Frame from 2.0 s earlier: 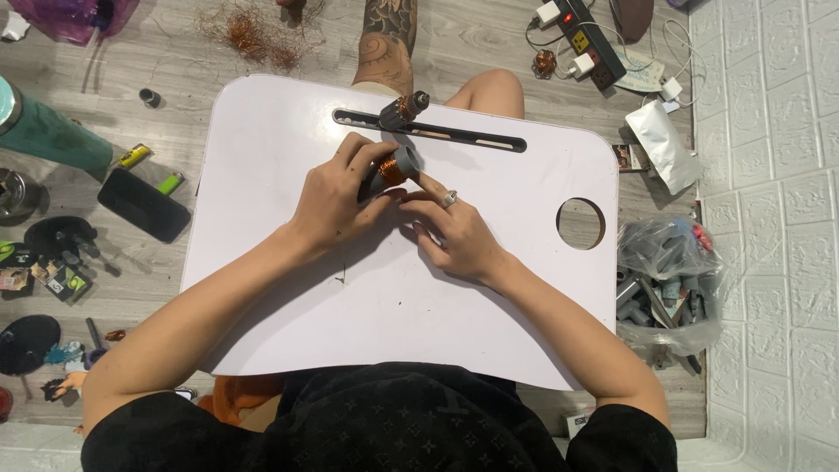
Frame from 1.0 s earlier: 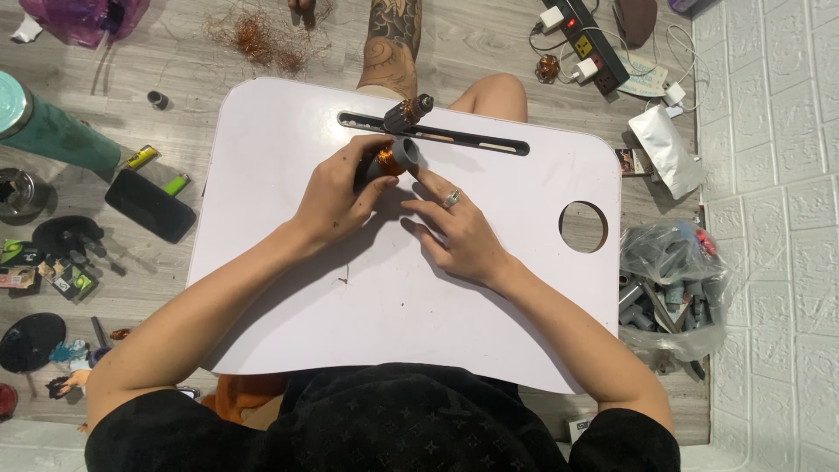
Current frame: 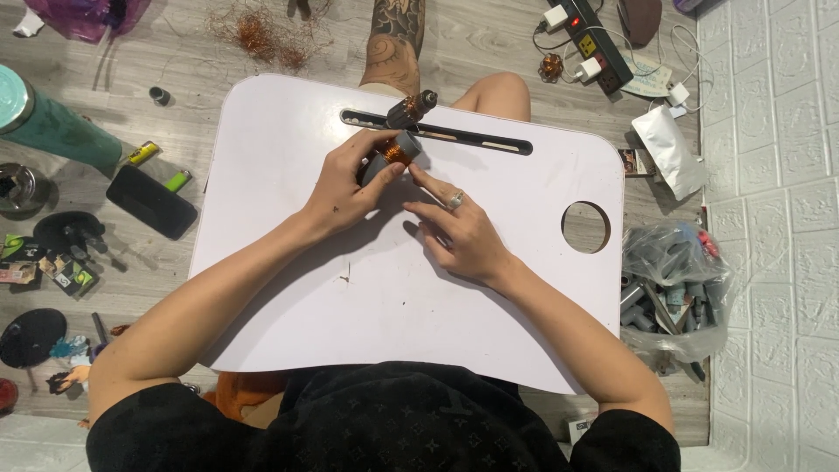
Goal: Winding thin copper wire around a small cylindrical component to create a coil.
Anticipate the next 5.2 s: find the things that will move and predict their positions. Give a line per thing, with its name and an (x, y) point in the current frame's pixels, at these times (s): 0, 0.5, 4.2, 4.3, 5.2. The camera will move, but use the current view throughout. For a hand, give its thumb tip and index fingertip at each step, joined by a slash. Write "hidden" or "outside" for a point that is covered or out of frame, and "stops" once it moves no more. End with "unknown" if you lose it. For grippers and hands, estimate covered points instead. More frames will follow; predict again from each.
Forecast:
gray tube with narrow copper coil: (388, 157) (390, 164) (380, 202) stops
gray tube with wide copper coil: hidden hidden (771, 117) outside (719, 320)
right hand: (424, 219)/(403, 207) (443, 203)/(428, 204) (746, 117)/(782, 76) outside (711, 311)/(751, 324)

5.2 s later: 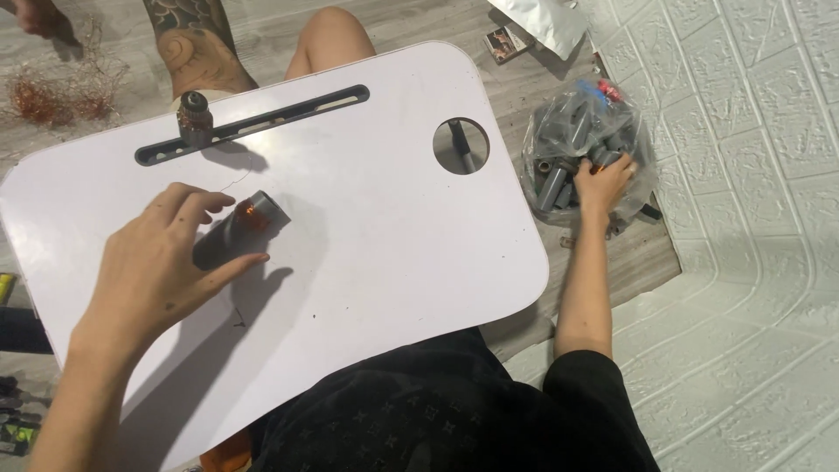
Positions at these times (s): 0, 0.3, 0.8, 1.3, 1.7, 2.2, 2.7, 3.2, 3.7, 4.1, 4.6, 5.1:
gray tube with narrow copper coil: (239, 228) (222, 238) (254, 235) (279, 227) (292, 242) (170, 190) (137, 183) (112, 177) (104, 183) (106, 192) (252, 255) (252, 227)
gray tube with wide copper coil: (596, 168) (571, 176) (543, 202) stops
left hand: (259, 262)/(222, 204) (222, 268)/(202, 225) (199, 285)/(177, 247) (199, 285)/(178, 266) (185, 326)/(175, 282) (46, 283)/outside (24, 273)/outside outside outside outside (137, 353)/(117, 314) (154, 307)/(138, 270)
right hand: (587, 163)/(623, 154) (574, 163)/(603, 150) (318, 211)/(304, 207) (204, 243)/(130, 264) (201, 243)/(174, 257) (175, 279)/(162, 287) (204, 269)/(230, 275) (168, 276)/(141, 288) (180, 267)/(155, 282) (188, 261)/(158, 277) (160, 241)/(149, 251) (167, 288)/(174, 291)

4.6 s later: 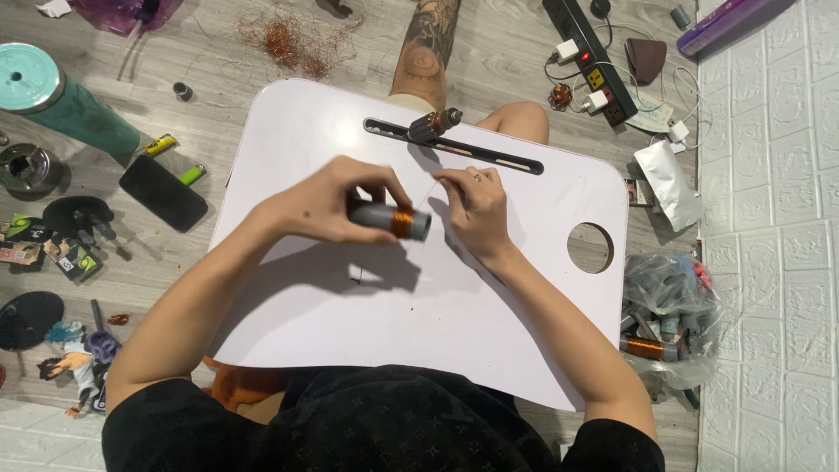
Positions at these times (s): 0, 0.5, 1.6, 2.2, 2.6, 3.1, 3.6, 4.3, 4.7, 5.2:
gray tube with narrow copper coil: (389, 220) (398, 201) (410, 194) (411, 185) (412, 179) (407, 178) (406, 168) (385, 149) stops
left hand: (399, 235)/(410, 202) (387, 211)/(409, 182) (411, 209)/(411, 175) (414, 198)/(418, 167) (414, 189)/(420, 158) (409, 197)/(415, 149) (413, 185)/(419, 145) (403, 157)/(398, 114) (404, 159)/(391, 123) (400, 155)/(393, 127)
right hand: (444, 176)/(432, 176) (437, 208)/(431, 212) (423, 198)/(426, 197) (428, 193)/(427, 189) (430, 191)/(431, 174) (429, 198)/(433, 171) (425, 193)/(438, 199) (414, 201)/(435, 209) (412, 203)/(431, 208) (412, 206)/(428, 213)

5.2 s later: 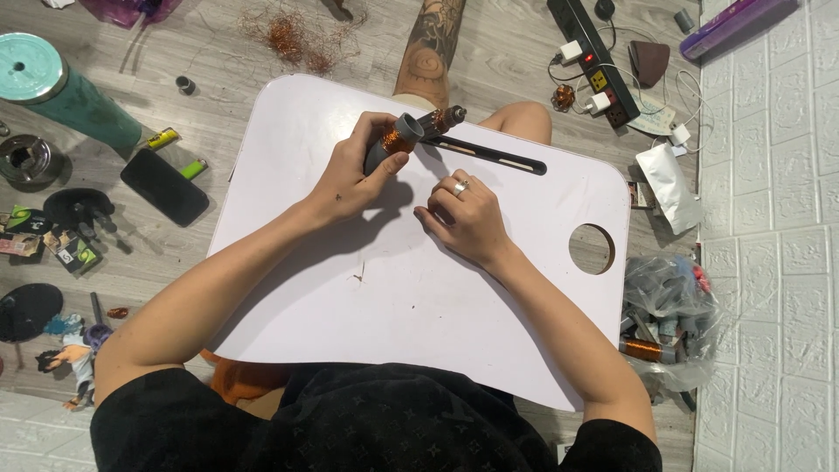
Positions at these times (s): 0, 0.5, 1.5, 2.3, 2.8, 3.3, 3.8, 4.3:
gray tube with narrow copper coil: (391, 143) (393, 141) (369, 126) (365, 111) (378, 118) (378, 121) (376, 126) (387, 135)
left hand: (407, 152)/(400, 124) (401, 144)/(405, 121) (394, 131)/(378, 99) (373, 104)/(366, 86) (381, 121)/(380, 97) (387, 138)/(379, 92) (395, 135)/(380, 100) (399, 146)/(384, 108)
right hand: (417, 204)/(433, 211) (418, 203)/(433, 213) (417, 203)/(433, 210) (409, 149)/(398, 116) (400, 126)/(395, 124) (401, 133)/(394, 130) (415, 113)/(407, 110) (441, 103)/(436, 94)

